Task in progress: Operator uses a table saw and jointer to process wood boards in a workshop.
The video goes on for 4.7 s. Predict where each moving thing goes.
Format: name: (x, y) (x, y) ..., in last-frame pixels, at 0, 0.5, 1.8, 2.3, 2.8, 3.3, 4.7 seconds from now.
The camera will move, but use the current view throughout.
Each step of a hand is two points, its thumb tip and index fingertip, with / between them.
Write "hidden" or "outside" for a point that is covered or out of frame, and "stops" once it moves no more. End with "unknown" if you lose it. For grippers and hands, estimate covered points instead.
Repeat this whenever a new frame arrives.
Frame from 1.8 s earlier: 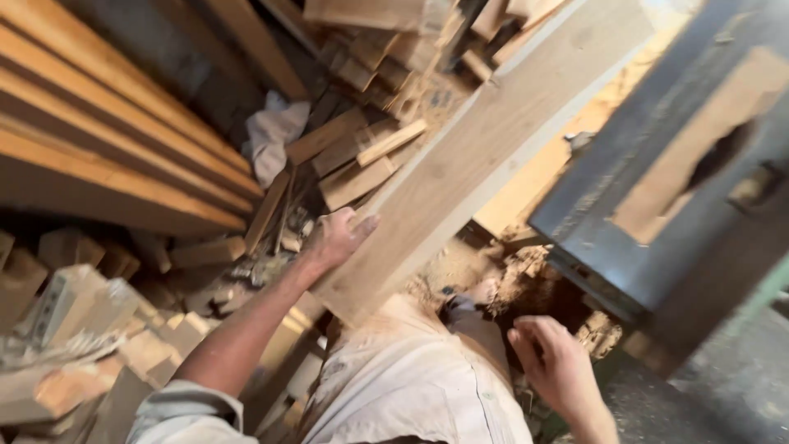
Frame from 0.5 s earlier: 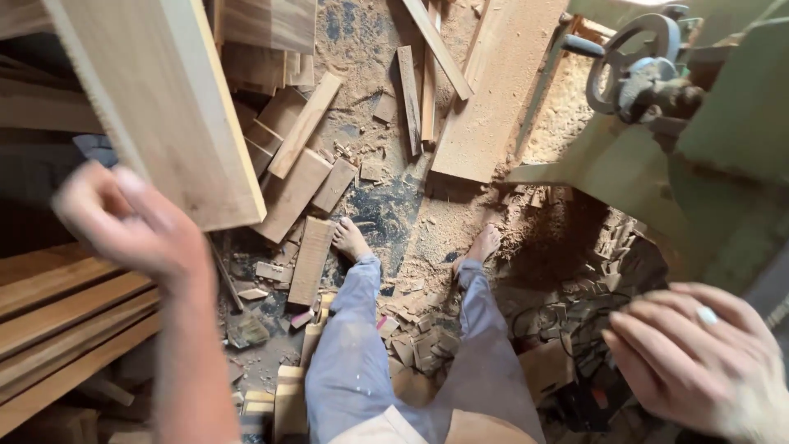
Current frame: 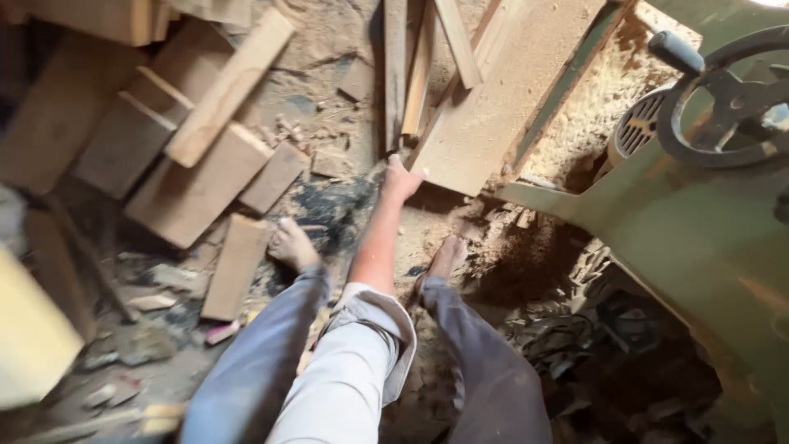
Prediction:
thick brown wooden board: (505, 80) (514, 77) (350, 423) outside outside outside outside
left hand: (427, 174)/(399, 158) (448, 204)/(436, 182) outside unknown

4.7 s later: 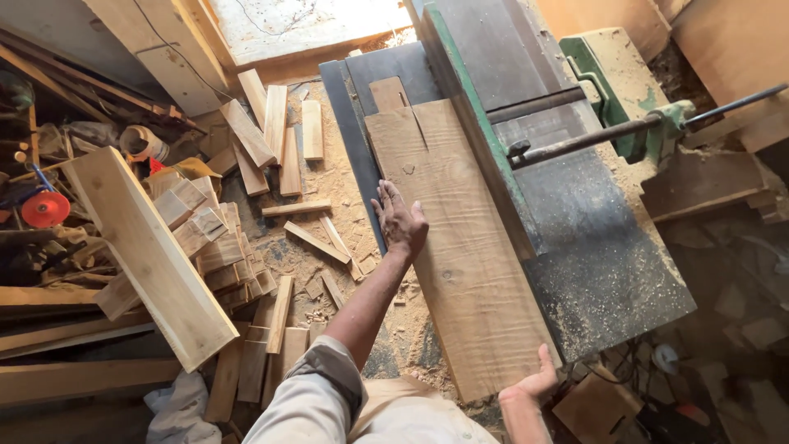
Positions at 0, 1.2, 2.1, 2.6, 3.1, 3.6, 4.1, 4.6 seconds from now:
thick brown wooden board: (459, 247) (420, 174) (403, 143) (392, 109) (381, 80) (362, 46) (338, 28) (341, 29)
left hand: (417, 205)/(382, 181) (454, 306)/(411, 243) (427, 266)/(400, 217) (404, 226)/(391, 172) (394, 195)/(376, 135) (386, 160)/(362, 96) (370, 147)/(345, 89) (360, 123)/(339, 108)
right hand: (543, 343)/(534, 338) (511, 263)/(501, 257) (487, 259)/(475, 215) (465, 221)/(458, 173) (448, 179)/(442, 134) (435, 140)/(428, 97) (431, 67)/(419, 55) (418, 25)/(424, 18)

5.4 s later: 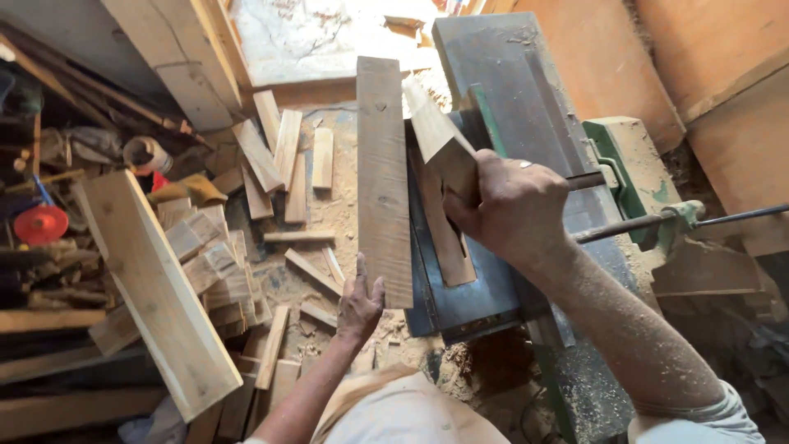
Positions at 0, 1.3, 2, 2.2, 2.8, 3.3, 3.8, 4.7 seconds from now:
thick brown wooden board: (383, 183) (386, 233) (332, 246) (332, 246) (380, 255) (415, 367) outside outside
narrow sawn wooden strip: (438, 133) hidden (302, 363) (276, 315) (285, 297) stops
left hand: (380, 283)/(356, 253) (372, 287)/(345, 270) (281, 356)/(296, 358) (281, 349)/(258, 338) (355, 274)/(344, 277) (371, 379)/(394, 381) outside outside

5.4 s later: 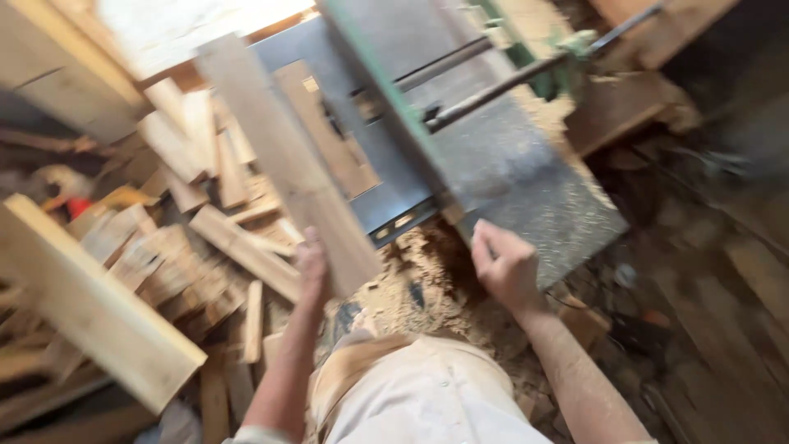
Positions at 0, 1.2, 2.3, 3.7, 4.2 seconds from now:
thick brown wooden board: (287, 166) (273, 142) (273, 142) (273, 142) (306, 195)
green guide fence with steel rod: (388, 99) (361, 68) (398, 72) (426, 67) (426, 67)
left hand: (312, 230)/(309, 245) (464, 137)/(464, 129) (472, 117)/(478, 110) (447, 223)/(452, 227) (344, 283)/(320, 275)
right hand: (482, 233)/(480, 230) (612, 20)/(624, 20) unknown

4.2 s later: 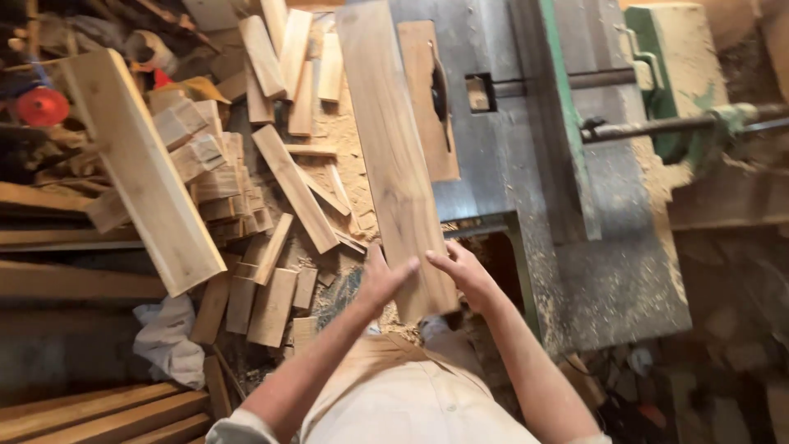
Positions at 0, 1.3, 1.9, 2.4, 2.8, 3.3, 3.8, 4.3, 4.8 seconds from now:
thick brown wooden board: (394, 160) (640, 326) (604, 300) (582, 285) (573, 222) (564, 206) (556, 164) (544, 109) (530, 57)
left hand: (415, 261)/(388, 243) (715, 384)/(657, 344) (528, 182)/(540, 158) (568, 328)/(560, 316) (600, 231)/(556, 195) (588, 190)/(547, 159) (578, 150)/(539, 122) (459, 234)/(467, 229) (383, 151)/(368, 150)

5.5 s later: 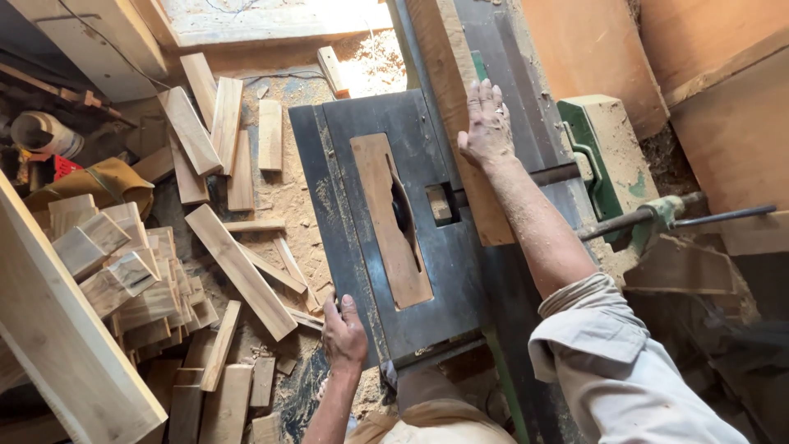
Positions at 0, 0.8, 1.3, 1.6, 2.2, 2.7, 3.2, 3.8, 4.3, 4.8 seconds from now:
thick brown wooden board: (459, 99) (440, 63) (593, 257) outside outside outside outside outside (550, 409) (542, 384)
left hand: (343, 298)/(329, 291) (331, 319)/(328, 319) (347, 361)/(335, 362) outside/(507, 438) outside outside outside outside/(548, 425) (569, 402)/(532, 365) (559, 375)/(525, 339)
right hand: (466, 134)/(478, 80) (441, 71)/(453, 24) (598, 256)/(569, 240) outside/(561, 440) outside outside outside outside outside outside

